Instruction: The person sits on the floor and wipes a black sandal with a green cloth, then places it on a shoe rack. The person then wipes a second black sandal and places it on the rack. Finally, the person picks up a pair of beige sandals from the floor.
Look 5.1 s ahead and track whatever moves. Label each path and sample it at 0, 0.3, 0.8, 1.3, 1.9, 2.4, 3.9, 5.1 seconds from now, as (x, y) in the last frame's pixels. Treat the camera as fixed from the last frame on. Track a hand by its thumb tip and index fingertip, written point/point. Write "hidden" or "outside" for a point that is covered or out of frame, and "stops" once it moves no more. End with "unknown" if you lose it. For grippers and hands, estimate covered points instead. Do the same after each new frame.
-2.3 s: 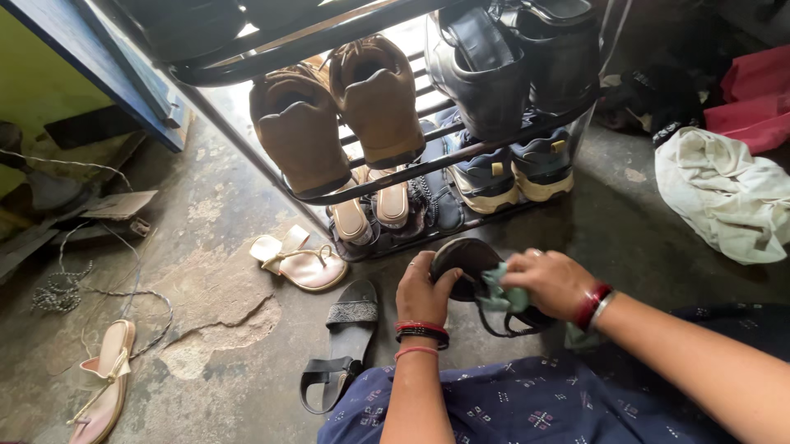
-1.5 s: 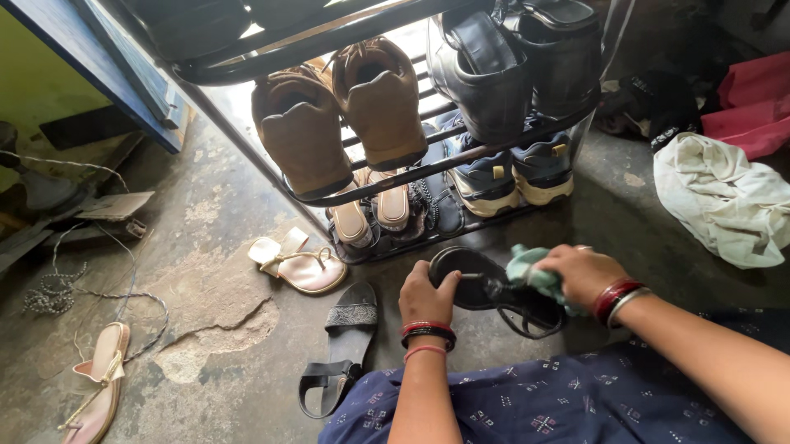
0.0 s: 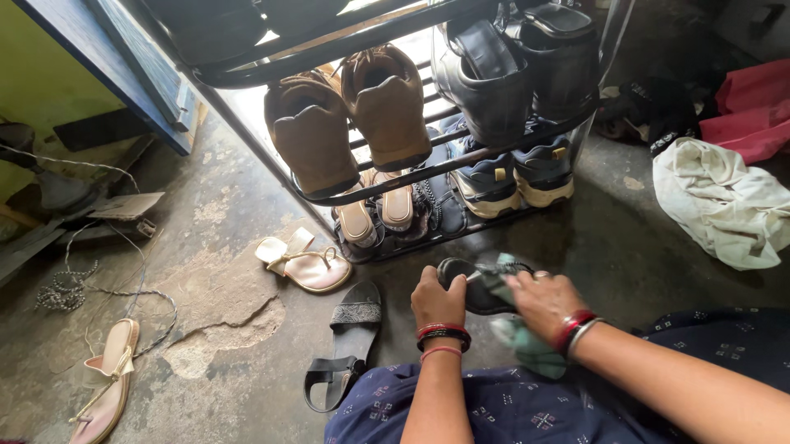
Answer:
black thong sandal with braided straps: (488, 287) (491, 287) (497, 288) (477, 285) (463, 284) (468, 284) (516, 263) (516, 278)
green cloth: (518, 321) (518, 326) (532, 329) (512, 325) (555, 318) (517, 314) (518, 223) (601, 246)
left hand: (461, 273)/(441, 278) (466, 272)/(446, 277) (467, 272)/(446, 281) (441, 271)/(423, 278) (417, 273)/(400, 285) (440, 279)/(420, 285) (485, 229)/(518, 230) (456, 245)/(469, 223)
right hand: (521, 301)/(516, 288) (517, 302)/(510, 284) (534, 312)/(530, 293) (499, 331)/(483, 291) (578, 312)/(551, 284) (520, 305)/(499, 289) (536, 272)/(521, 235) (628, 251)/(624, 239)

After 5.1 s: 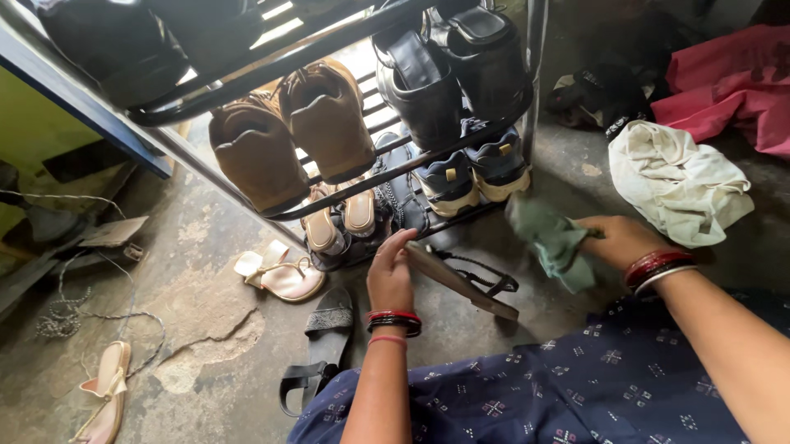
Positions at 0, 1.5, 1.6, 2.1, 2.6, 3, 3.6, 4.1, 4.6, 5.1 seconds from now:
black thong sandal with braided straps: (459, 280) (441, 294) (439, 294) (440, 293) (441, 291) (436, 295) (437, 297) (429, 287) (424, 289) (440, 294)
green cloth: (553, 239) (562, 256) (572, 259) (410, 271) (506, 279) (435, 274) (476, 305) (448, 304) (449, 296) (479, 296)
left hand: (401, 252)/(410, 230) (391, 279)/(377, 259) (386, 278)/(373, 260) (385, 277)/(373, 259) (385, 272)/(374, 258) (397, 286)/(382, 264) (395, 282)/(381, 266) (400, 282)/(387, 266) (407, 287)/(397, 272) (407, 287)/(397, 274)
right hand: (577, 242)/(575, 230) (556, 297)/(523, 270) (562, 285)/(531, 267) (420, 303)/(386, 272) (522, 298)/(494, 278) (454, 288)/(415, 270) (484, 332)/(449, 301) (455, 315)/(431, 291) (459, 305)/(436, 280) (491, 306)/(457, 286)

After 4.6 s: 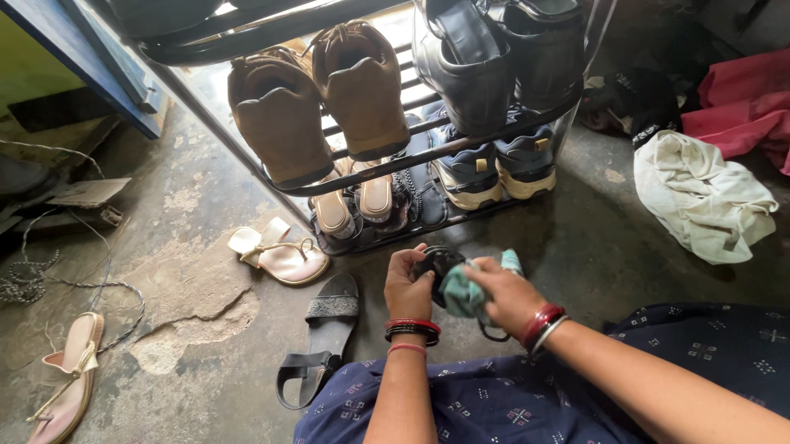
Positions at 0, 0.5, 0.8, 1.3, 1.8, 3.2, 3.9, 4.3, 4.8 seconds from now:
black thong sandal with braided straps: (449, 276) (466, 283) (461, 282) (462, 281) (448, 272) (450, 272) (457, 276) stops
green cloth: (474, 286) (507, 288) (503, 284) (497, 300) (484, 281) (507, 296) (520, 304) (511, 303) (539, 306)
left hand: (431, 272)/(422, 256) (430, 273)/(421, 258) (431, 272)/(423, 258) (424, 269)/(414, 252) (422, 268)/(413, 253) (412, 273)/(397, 266) stops
right hand: (484, 296)/(461, 268) (518, 300)/(484, 276) (493, 299)/(475, 267) (501, 332)/(473, 321) (488, 285)/(465, 271) (486, 283)/(478, 263) (532, 296)/(512, 273) (524, 298)/(503, 289) (554, 303)/(544, 293)

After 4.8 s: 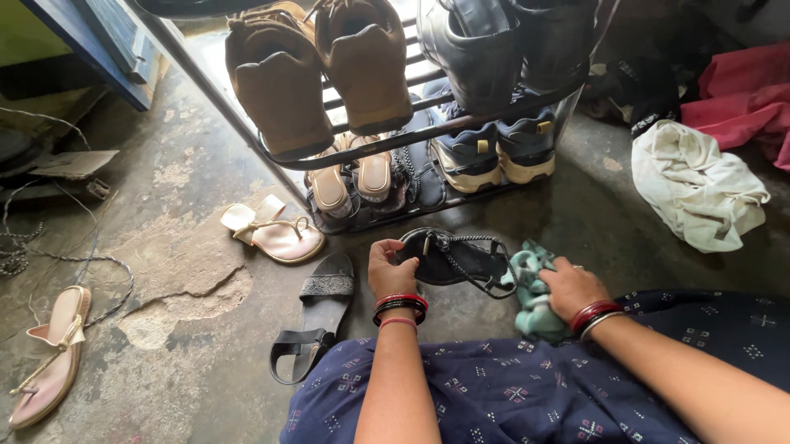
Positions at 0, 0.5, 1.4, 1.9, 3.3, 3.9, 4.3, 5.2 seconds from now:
black thong sandal with braided straps: (457, 260) (455, 259) (453, 254) (474, 256) (471, 258) (470, 257) (472, 254) (465, 257)
green cloth: (536, 291) (503, 287) (488, 249) (533, 280) (520, 285) (509, 278) (512, 283) (487, 279)
left hand: (414, 259)/(398, 246) (414, 259)/(399, 248) (431, 254)/(409, 230) (435, 248)/(413, 232) (434, 254)/(417, 238) (438, 250)/(419, 237) (438, 251)/(417, 235) (432, 252)/(414, 238)
right hand: (550, 288)/(541, 278) (513, 290)/(495, 280) (495, 272)/(477, 231) (529, 280)/(516, 256) (532, 287)/(515, 264) (523, 274)/(496, 245) (518, 275)/(503, 247) (487, 281)/(461, 248)

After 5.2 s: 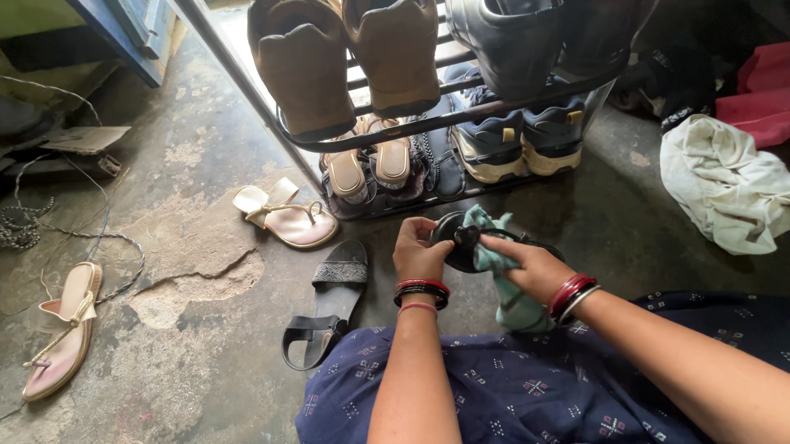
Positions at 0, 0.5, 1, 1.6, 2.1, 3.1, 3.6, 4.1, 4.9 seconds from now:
black thong sandal with braided straps: (484, 248) (490, 247) (490, 246) (491, 242) (502, 241) (465, 206) (454, 149) (445, 157) (444, 146)
green cloth: (506, 271) (529, 274) (518, 273) (509, 259) (548, 274) (626, 237) stops
left hand: (450, 241)/(432, 226) (452, 240)/(437, 225) (452, 242)/(438, 227) (454, 240)/(438, 225) (456, 236)/(441, 222) (376, 207)/(367, 213) (394, 200)/(390, 207) (403, 194)/(399, 199) (376, 230)/(362, 246)
right hand: (505, 273)/(480, 238) (540, 278)/(525, 245) (528, 280)/(492, 248) (514, 278)/(483, 247) (573, 283)/(545, 265) (536, 228)/(524, 224) (467, 172)/(463, 172) (449, 178)/(455, 174) (485, 220)/(479, 220)

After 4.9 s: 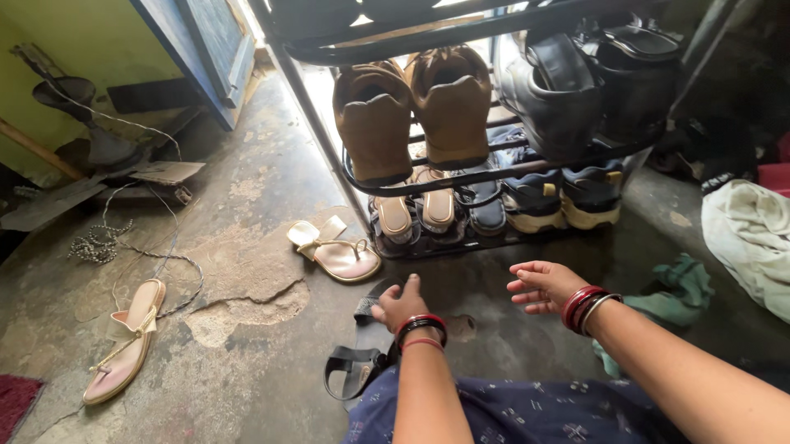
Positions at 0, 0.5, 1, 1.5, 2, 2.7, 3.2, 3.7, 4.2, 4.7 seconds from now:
green cloth: (664, 303) (664, 303) (664, 303) (664, 303) (664, 303) (659, 300) (592, 281) (538, 310) (587, 308) (541, 291)
black sandal with wide glittery strap: (368, 340) (368, 340) (384, 314) (501, 279) (530, 279) (549, 337) (517, 317) (508, 319) (516, 314) (508, 315)
left hand: (414, 274)/(400, 287) (370, 308)/(343, 337) (372, 309)/(375, 311) (468, 278)/(466, 276) (522, 285)/(519, 268) (526, 345)/(514, 320) (507, 345)/(493, 309) (489, 315)/(486, 303) (486, 316)/(482, 295) (483, 315)/(481, 297)
right hand: (521, 272)/(514, 271) (560, 282)/(551, 282) (591, 280)/(580, 279) (635, 292)/(623, 289) (632, 298)/(641, 269) (644, 315)/(646, 293) (616, 286)/(622, 264) (547, 337)/(516, 308) (607, 312)/(588, 294) (564, 331)/(532, 320)

